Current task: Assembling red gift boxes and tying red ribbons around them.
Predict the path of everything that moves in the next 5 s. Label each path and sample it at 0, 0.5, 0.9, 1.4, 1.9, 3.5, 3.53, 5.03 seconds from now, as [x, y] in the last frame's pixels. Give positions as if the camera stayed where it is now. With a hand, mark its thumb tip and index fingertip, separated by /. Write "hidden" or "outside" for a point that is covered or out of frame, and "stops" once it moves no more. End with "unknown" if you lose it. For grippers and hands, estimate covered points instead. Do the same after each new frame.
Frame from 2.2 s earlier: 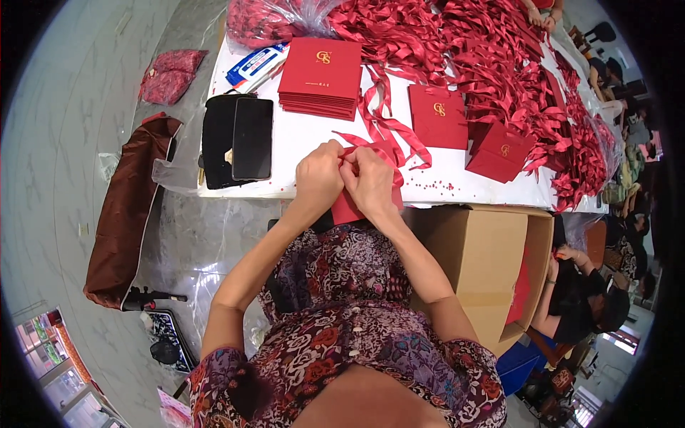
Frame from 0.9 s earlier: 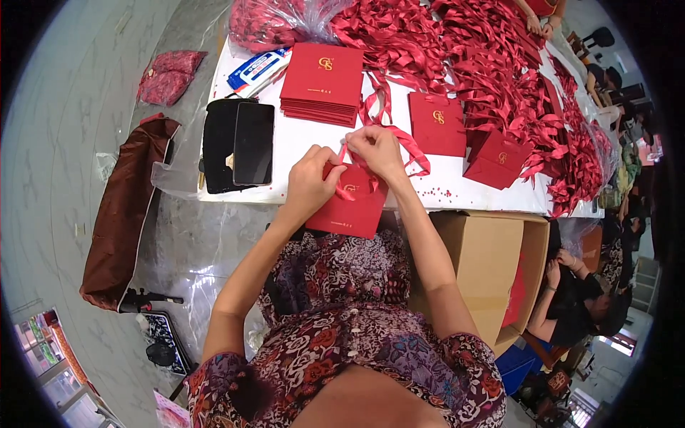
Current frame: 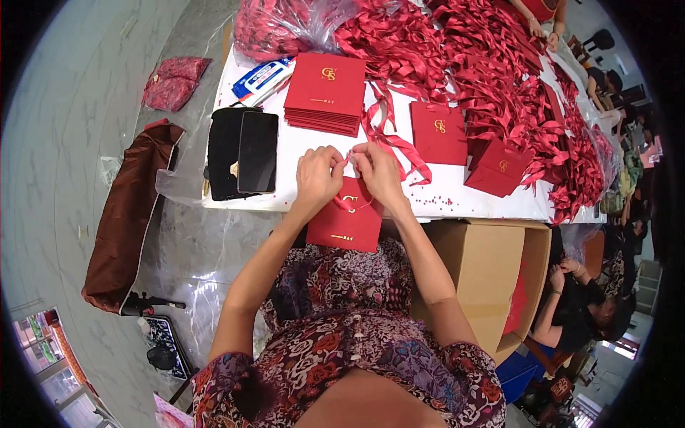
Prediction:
red paper gift bag with gold logo: [347, 214] [352, 216] [358, 212] [342, 196] [336, 170] [358, 208] [358, 209] [352, 192]
red satin ribbon: [349, 204] [355, 206] [370, 206] [369, 176] [362, 129] hidden hidden hidden
red satin ribbon: [409, 151] [409, 151] [409, 151] [409, 151] [408, 148] [388, 153] [388, 154] [389, 163]
left hand: [342, 164]/[337, 163] [348, 171]/[343, 170] [326, 185]/[325, 170] [329, 203]/[325, 189] [320, 194]/[325, 171] [367, 181]/[368, 169] [367, 181]/[369, 169] [360, 161]/[356, 151]
right hand: [357, 155]/[358, 155] [362, 164]/[364, 161] [390, 160]/[393, 157] [398, 138]/[397, 139] [418, 183]/[421, 176] [376, 179]/[384, 177] [376, 179]/[384, 177] [392, 194]/[398, 193]

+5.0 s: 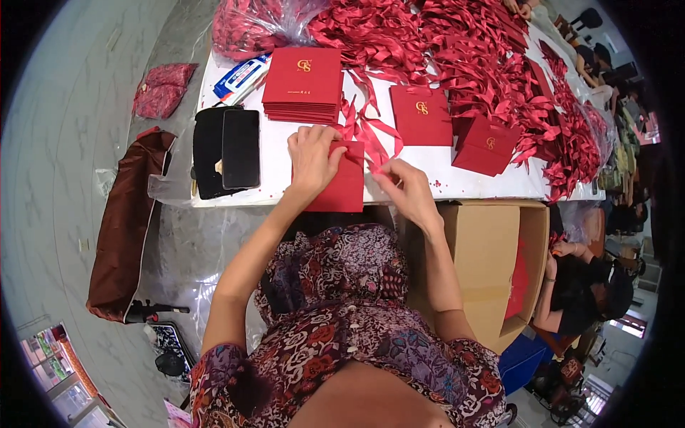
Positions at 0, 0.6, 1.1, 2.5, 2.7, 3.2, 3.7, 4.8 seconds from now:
red paper gift bag with gold logo: [336, 180] [324, 199] [324, 199] [330, 204] [330, 203] [336, 205] [332, 205] [328, 203]
red satin ribbon: [370, 148] [353, 146] [353, 172] [332, 156] [334, 154] [349, 200] [345, 204] [333, 193]
left hand: [343, 149]/[338, 139] [346, 143]/[353, 158] [350, 164]/[348, 163] [318, 171]/[322, 165] [321, 171]/[325, 165] [329, 174]/[323, 168] [331, 173]/[326, 167] [324, 147]/[318, 148]
right hand: [377, 178]/[383, 177] [332, 201]/[341, 198] [353, 149]/[352, 148] [327, 173]/[331, 173] [328, 172]/[334, 171] [341, 164]/[341, 162] [329, 165]/[328, 171] [346, 148]/[356, 151]

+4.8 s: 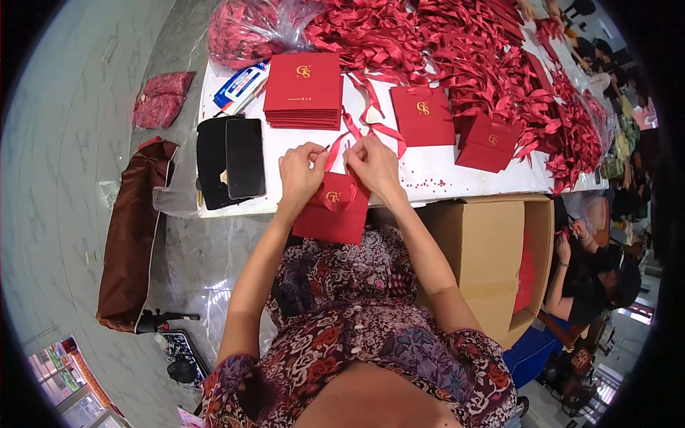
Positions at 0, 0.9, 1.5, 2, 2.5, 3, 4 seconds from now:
red paper gift bag with gold logo: [333, 208] [344, 207] [354, 202] [380, 89] [421, 113] stops
red satin ribbon: [337, 197] [342, 195] [360, 158] [380, 58] [421, 86] stops
red paper gift bag with gold logo: [303, 81] [303, 81] [303, 81] [303, 81] [303, 81] [302, 86] [331, 170]
left hand: [326, 152]/[320, 153] [335, 160]/[341, 152] [342, 200]/[338, 175] [366, 89]/[349, 68] [414, 115]/[389, 80] [318, 121]/[318, 86] [346, 196]/[343, 170]
right hand: [347, 151]/[357, 154] [339, 157]/[344, 165] [361, 115]/[367, 122] [385, 166]/[390, 154] [384, 165]/[391, 156] [385, 163]/[391, 154] [377, 131]/[383, 128]

